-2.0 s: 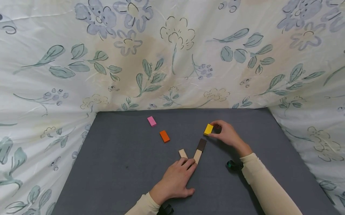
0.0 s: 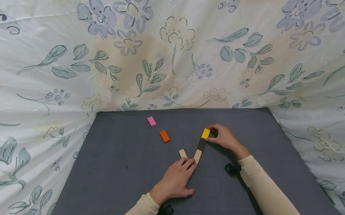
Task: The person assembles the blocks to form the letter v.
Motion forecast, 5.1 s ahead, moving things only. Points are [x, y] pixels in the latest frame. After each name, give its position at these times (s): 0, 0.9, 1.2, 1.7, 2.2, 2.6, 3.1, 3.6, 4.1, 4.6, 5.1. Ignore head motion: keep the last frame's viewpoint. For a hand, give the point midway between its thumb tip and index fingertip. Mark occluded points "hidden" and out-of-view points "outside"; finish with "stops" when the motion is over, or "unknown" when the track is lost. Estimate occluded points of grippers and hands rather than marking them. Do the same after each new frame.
left hand: [198, 178] [198, 177] [198, 177] [200, 174] [199, 165] [187, 151] [172, 140] [167, 136] stops
right hand: [208, 135] [209, 134] [209, 134] [209, 132] [211, 128] [212, 129] [210, 133] [207, 141] [202, 151] [196, 160] [192, 166]

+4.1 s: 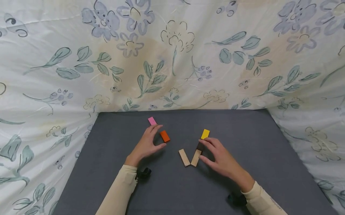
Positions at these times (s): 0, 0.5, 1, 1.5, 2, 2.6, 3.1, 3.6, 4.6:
right hand: [201, 151] [195, 159] [191, 165] [189, 169] [188, 170] stops

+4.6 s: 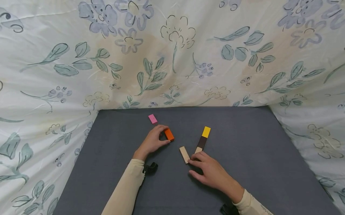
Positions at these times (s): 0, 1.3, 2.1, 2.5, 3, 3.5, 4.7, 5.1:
orange block: [169, 135] [174, 137] [177, 139] [178, 140] stops
left hand: [170, 135] [175, 137] [178, 139] [180, 140] [180, 141] [180, 141] [175, 136] [169, 131]

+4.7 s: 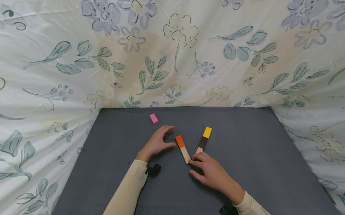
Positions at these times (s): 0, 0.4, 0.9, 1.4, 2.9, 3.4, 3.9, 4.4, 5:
left hand: [176, 136] [170, 131] [164, 127] [160, 123] [155, 117] [154, 118] [154, 118] [154, 118] [157, 118]

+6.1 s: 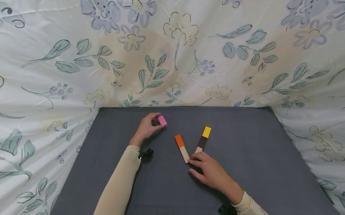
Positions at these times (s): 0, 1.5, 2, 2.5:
pink block: [162, 121] [171, 126] [173, 128] hidden
left hand: [163, 120] [172, 126] [174, 128] unknown

